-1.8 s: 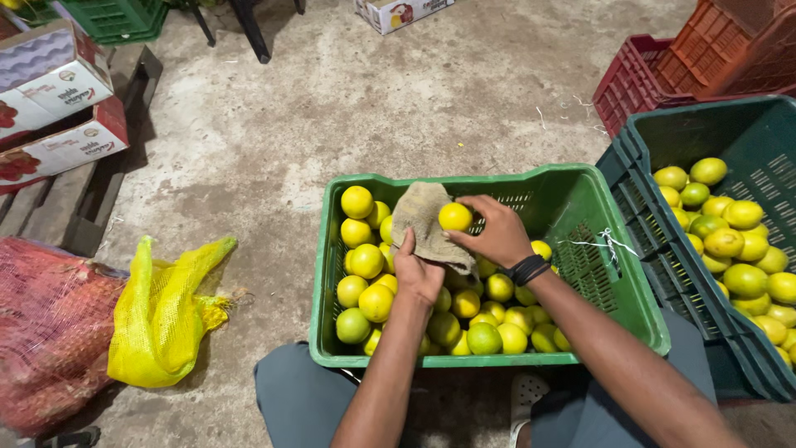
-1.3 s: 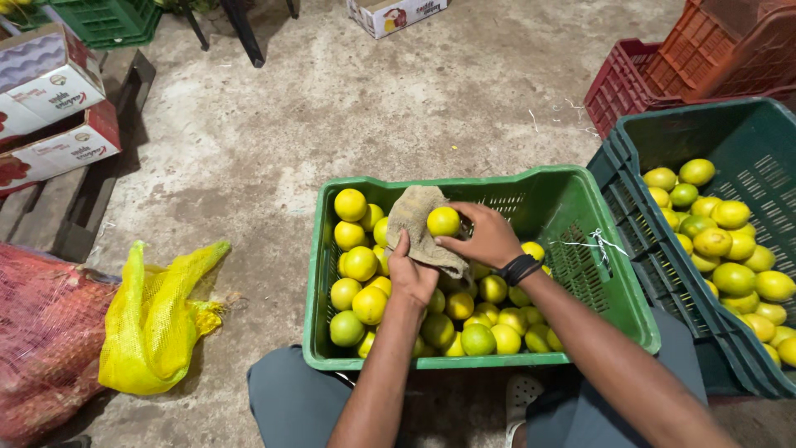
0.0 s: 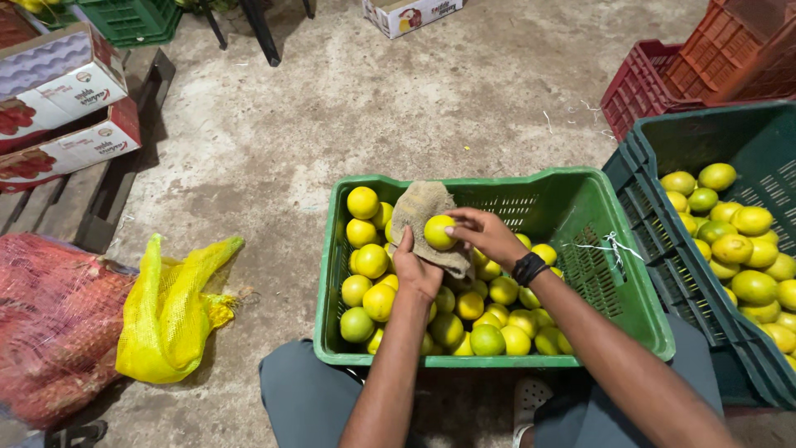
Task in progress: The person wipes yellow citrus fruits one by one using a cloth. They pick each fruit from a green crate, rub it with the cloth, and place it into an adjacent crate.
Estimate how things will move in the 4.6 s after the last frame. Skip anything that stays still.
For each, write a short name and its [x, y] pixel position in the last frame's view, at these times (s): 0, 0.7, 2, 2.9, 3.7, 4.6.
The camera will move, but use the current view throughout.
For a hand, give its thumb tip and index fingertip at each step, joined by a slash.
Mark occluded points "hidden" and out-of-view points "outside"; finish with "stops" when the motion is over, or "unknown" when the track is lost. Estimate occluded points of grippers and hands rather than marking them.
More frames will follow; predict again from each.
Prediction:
beige cloth: [420, 219] [423, 225] [435, 228] [428, 227] stops
left hand: [407, 228]/[426, 213] [408, 230]/[426, 215] [419, 232]/[440, 221] [412, 234]/[431, 220] [409, 231]/[427, 217] [409, 228]/[428, 214]
right hand: [449, 233]/[441, 217] [451, 252]/[447, 207] [451, 244]/[443, 224] [445, 249]/[439, 224] [446, 247]/[442, 208] [449, 256]/[445, 212]

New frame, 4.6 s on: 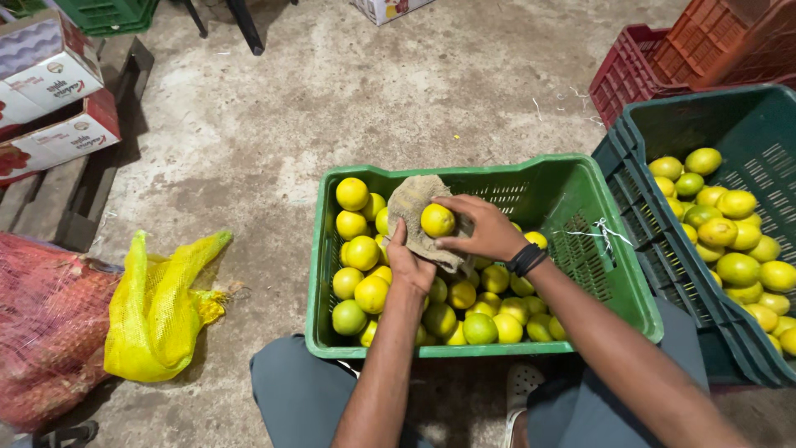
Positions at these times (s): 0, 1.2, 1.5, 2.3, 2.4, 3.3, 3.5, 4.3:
yellow citrus fruit: [438, 220] [483, 232] [487, 232] [431, 229] [436, 217] [433, 218] [448, 210] [443, 222]
left hand: [400, 218]/[419, 203] [381, 219]/[398, 201] [385, 219]/[402, 202] [394, 221]/[416, 206] [394, 222]/[414, 206] [402, 218]/[424, 202] stops
right hand: [441, 246]/[435, 201] [472, 261]/[466, 237] [471, 254]/[463, 223] [437, 229]/[435, 212] [443, 218]/[451, 191] [448, 216]/[445, 195] [444, 226]/[445, 192] [443, 220]/[437, 201]

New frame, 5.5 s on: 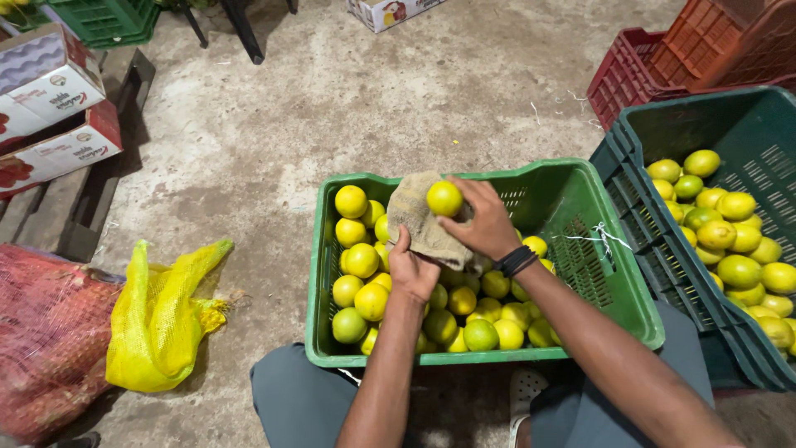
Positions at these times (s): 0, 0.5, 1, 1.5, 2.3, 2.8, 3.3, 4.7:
yellow citrus fruit: [444, 199] [430, 216] [438, 233] [437, 232] [440, 238] [441, 226] [445, 214] [444, 228]
right hand: [440, 220]/[448, 175] [441, 216]/[441, 189] [441, 258]/[432, 215] [441, 258]/[434, 213] [446, 262]/[429, 218] [443, 248]/[434, 205] [446, 236]/[448, 195] [446, 247]/[440, 206]

